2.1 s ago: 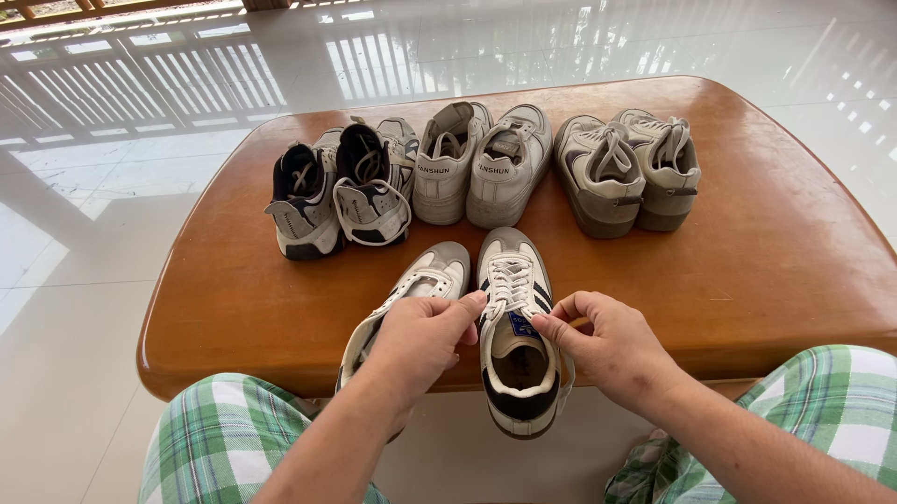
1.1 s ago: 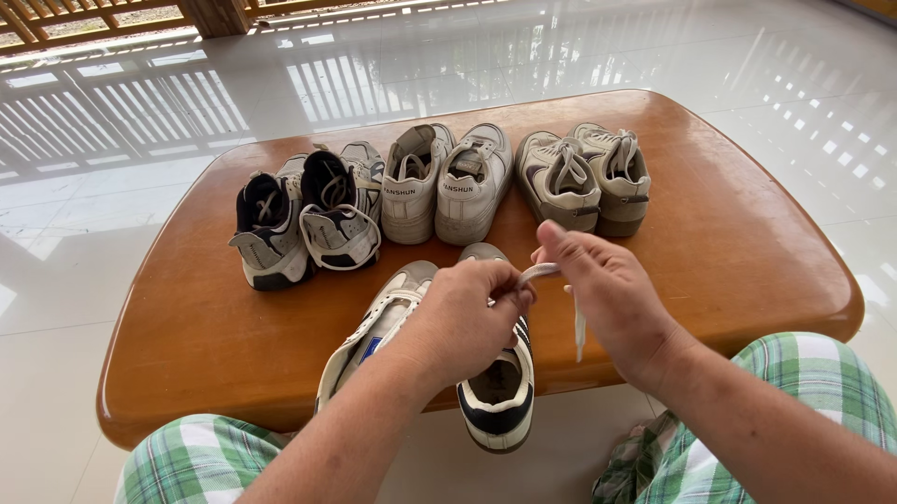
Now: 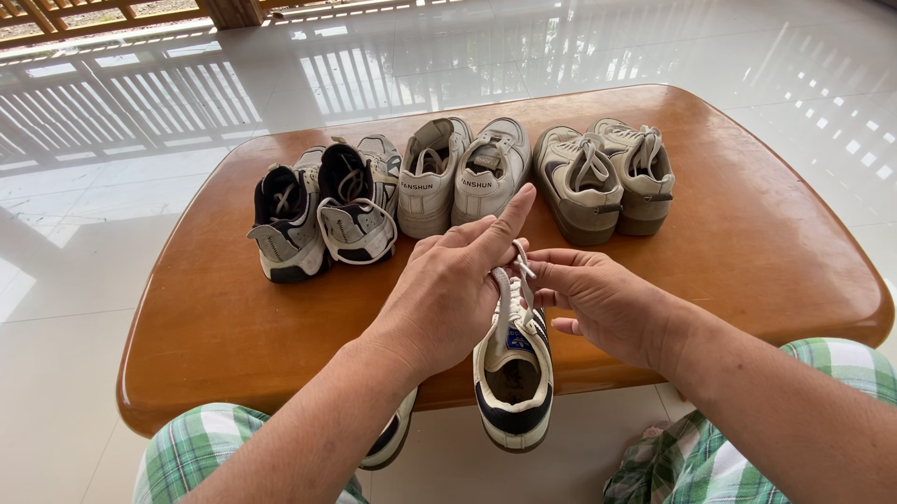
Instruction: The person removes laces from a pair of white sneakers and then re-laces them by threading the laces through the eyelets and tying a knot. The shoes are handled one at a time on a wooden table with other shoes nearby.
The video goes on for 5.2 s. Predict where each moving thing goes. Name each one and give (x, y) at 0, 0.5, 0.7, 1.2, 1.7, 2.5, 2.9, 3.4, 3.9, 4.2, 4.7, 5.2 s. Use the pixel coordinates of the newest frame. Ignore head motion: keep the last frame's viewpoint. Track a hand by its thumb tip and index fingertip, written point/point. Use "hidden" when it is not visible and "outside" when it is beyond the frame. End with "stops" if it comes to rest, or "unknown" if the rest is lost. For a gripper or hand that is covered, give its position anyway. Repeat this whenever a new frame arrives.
white shoelace: (514, 287) (505, 309) (506, 313) (507, 312) (506, 289) (490, 294) (502, 296) (507, 300) (499, 305) stops
left hand: (499, 269)/(531, 178) (384, 353)/(417, 337) (441, 330)/(446, 319) (449, 340)/(444, 351) (488, 259)/(498, 262) (481, 271)/(489, 267) (494, 301)/(492, 298) (497, 303)/(486, 304) (459, 327)/(446, 330) (468, 339)/(462, 330) (489, 362)/(482, 334) (493, 377)/(475, 339)
right hand: (526, 260)/(513, 271) (634, 296)/(636, 301) (579, 308)/(578, 287) (557, 310)/(565, 324) (531, 271)/(518, 273) (500, 305)/(513, 297) (516, 292)/(514, 284) (522, 294)/(513, 304) (569, 296)/(562, 310) (548, 315)/(556, 320) (525, 371)/(536, 289) (517, 339)/(532, 328)

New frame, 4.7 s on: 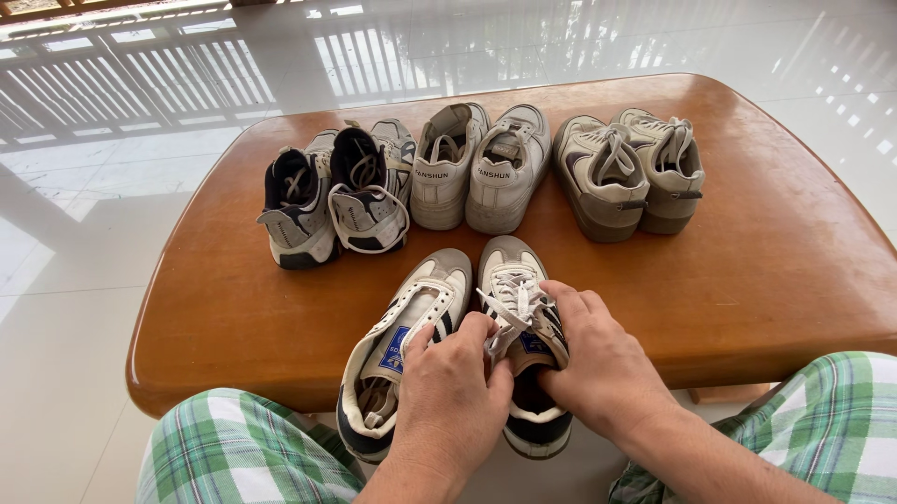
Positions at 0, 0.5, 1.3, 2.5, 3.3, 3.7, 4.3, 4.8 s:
white sneaker with black stripes: (521, 344) (518, 346) (683, 312) (649, 287) (616, 174) (612, 165) (591, 189) (591, 189)
white sneaker with black stripes: (399, 347) (399, 347) (399, 347) (399, 347) (399, 347) (398, 321) (446, 360) (475, 357)
beige sneaker with dark swoosh: (600, 178) (600, 178) (600, 178) (650, 137) (677, 166) stops
beige sneaker with dark swoosh: (663, 169) (663, 169) (663, 169) (709, 128) (740, 160) stops
left hand: (503, 363)/(495, 332) (506, 378)/(488, 338) (656, 326)/(646, 298) (659, 188)/(658, 166) (545, 222)/(544, 208) (425, 338)/(431, 320) (418, 390)/(403, 361) (459, 404)/(472, 389)
right hand: (539, 372)/(552, 286) (531, 339)/(548, 328) (694, 328)/(705, 304) (655, 334)/(645, 289) (632, 186)/(631, 165) (648, 167)/(651, 163) (484, 375)/(500, 354) (494, 381)/(508, 346)

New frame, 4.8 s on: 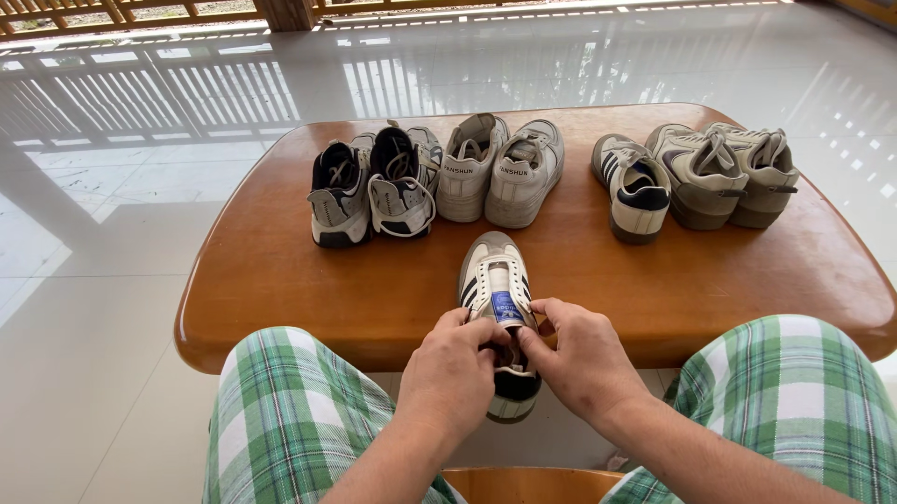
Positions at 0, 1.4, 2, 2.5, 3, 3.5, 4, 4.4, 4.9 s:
white sneaker with black stripes: (500, 322) (506, 306) (506, 306) (506, 306) (506, 306) (507, 298) stops
long white shoelace: hidden (472, 208) (424, 243) (447, 259) (435, 247) (440, 275) (441, 281) (440, 283) (429, 265)
left hand: (490, 351)/(501, 341) (350, 129)/(359, 140) (337, 155)/(340, 145) (433, 270)/(443, 275) (491, 275)/(491, 269) (460, 261)/(457, 266) (455, 262)/(460, 259) (468, 265)/(463, 263) (465, 261)/(470, 265)
right hand: (520, 334)/(531, 309) (608, 150)/(618, 185) (559, 212)/(545, 238) (511, 268)/(512, 289) (507, 267)/(509, 282) (487, 275)/(492, 268) (484, 272)/(491, 265) stops

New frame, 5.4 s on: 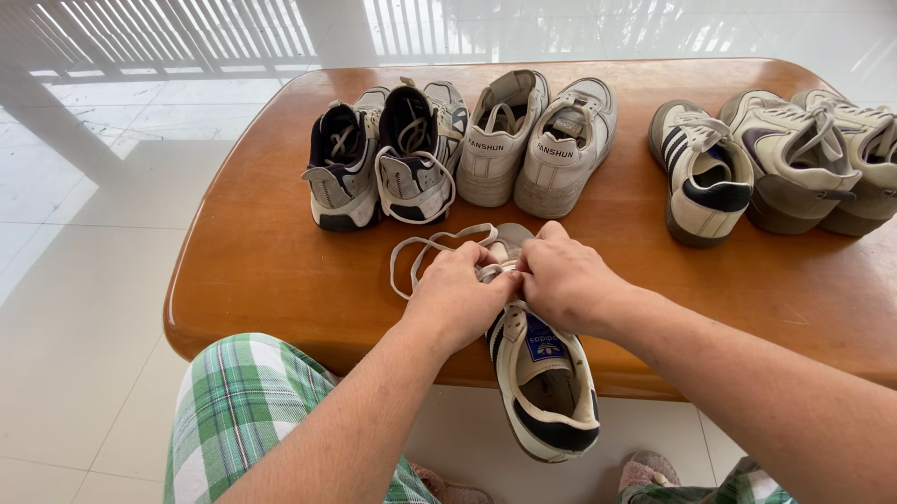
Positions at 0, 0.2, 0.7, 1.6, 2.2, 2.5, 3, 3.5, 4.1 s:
long white shoelace: (437, 256) (439, 260) (511, 271) (502, 270) (459, 259) (456, 264) (460, 260) stops
left hand: (518, 277)/(491, 265) (530, 288)/(500, 264) (525, 282)/(503, 257) (487, 229)/(486, 229) (545, 280)/(542, 284) (554, 286)/(551, 291) (561, 281)/(558, 286) (545, 279)/(543, 285) (545, 283)/(539, 281)
right hand: (520, 277)/(527, 277) (536, 272)/(547, 275) (755, 251)/(752, 262) (541, 287)/(573, 272) (559, 284)/(561, 283) (563, 288)/(566, 282) (562, 286)/(567, 285) (545, 282)/(549, 282) (547, 289)/(553, 285)

